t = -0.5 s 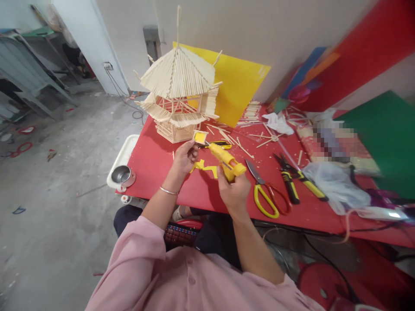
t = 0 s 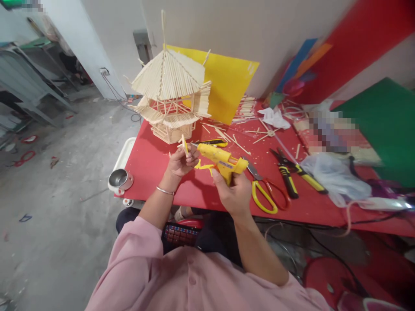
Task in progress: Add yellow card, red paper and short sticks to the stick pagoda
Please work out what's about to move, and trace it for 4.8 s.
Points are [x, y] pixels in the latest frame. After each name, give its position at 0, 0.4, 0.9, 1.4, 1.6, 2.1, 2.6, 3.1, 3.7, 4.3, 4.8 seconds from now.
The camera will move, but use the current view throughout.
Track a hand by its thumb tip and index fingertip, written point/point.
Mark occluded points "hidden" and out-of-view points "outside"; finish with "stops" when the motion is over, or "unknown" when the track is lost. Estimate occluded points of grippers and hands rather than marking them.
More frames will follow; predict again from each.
yellow hot glue gun: [222, 161] [222, 159] [221, 159] [263, 163] [263, 170] stops
small stick-framed yellow card: [185, 145] [188, 148] [191, 149] [202, 141] [201, 142] [204, 142] [208, 145] [206, 148] stops
left hand: [192, 142]/[187, 151] [194, 143]/[189, 152] [197, 145]/[190, 154] [196, 141]/[194, 148] [198, 141]/[195, 147] [200, 143]/[197, 150] [203, 145]/[199, 152] [205, 147]/[202, 141] [202, 145]/[200, 145] stops
right hand: [213, 170]/[216, 174] [214, 169]/[217, 170] [213, 168]/[217, 171] [259, 169]/[260, 177] [263, 172]/[264, 181] [224, 157]/[230, 145] [205, 149]/[210, 140] [203, 153]/[210, 143] [201, 156]/[208, 146] stops

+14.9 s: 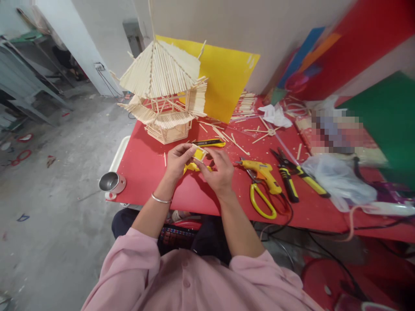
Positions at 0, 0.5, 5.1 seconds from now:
small stick-framed yellow card: [199, 154] [198, 153] [186, 161]
left hand: [196, 147]/[194, 148] [194, 146]/[195, 148] [201, 156]/[194, 158]
right hand: [195, 161]/[202, 148] [195, 161]/[203, 149] [192, 167]/[187, 158]

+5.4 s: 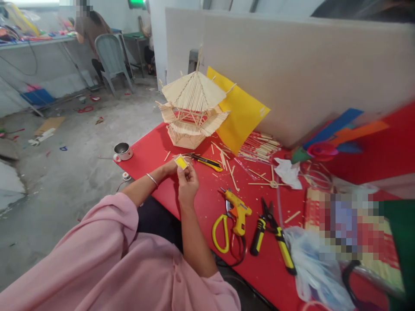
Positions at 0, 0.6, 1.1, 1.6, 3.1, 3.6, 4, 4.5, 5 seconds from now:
small stick-framed yellow card: [182, 162] [194, 162] [191, 149] [190, 153] stops
left hand: [195, 168]/[187, 167] [191, 167]/[189, 167] [185, 149]/[178, 155] [178, 139]/[182, 151] [179, 145]/[178, 154] stops
right hand: [180, 167]/[185, 161] [188, 166]/[197, 163] [186, 153]/[196, 150] [184, 155]/[196, 153] stops

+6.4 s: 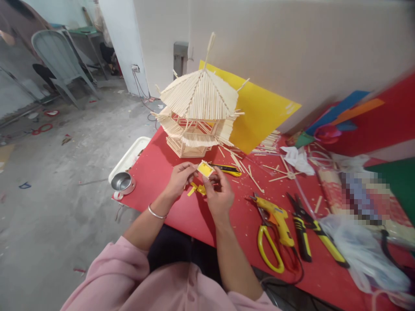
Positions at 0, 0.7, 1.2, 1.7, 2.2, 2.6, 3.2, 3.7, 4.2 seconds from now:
small stick-framed yellow card: [206, 169] [205, 169] [204, 167] [206, 170] [214, 171] stops
left hand: [198, 165]/[196, 173] [197, 165]/[195, 173] [197, 165]/[194, 171] [200, 167]/[197, 173] [200, 164]/[192, 176] [201, 164]/[200, 174] [207, 172]/[206, 163] [211, 179]/[207, 165] [210, 179]/[207, 165]
right hand: [204, 176]/[213, 166] [204, 175]/[212, 166] [204, 175]/[210, 166] [205, 177]/[212, 166] [212, 177]/[222, 165] [213, 177]/[222, 166] [214, 176]/[218, 166] [214, 178]/[217, 165] [214, 176]/[212, 178]

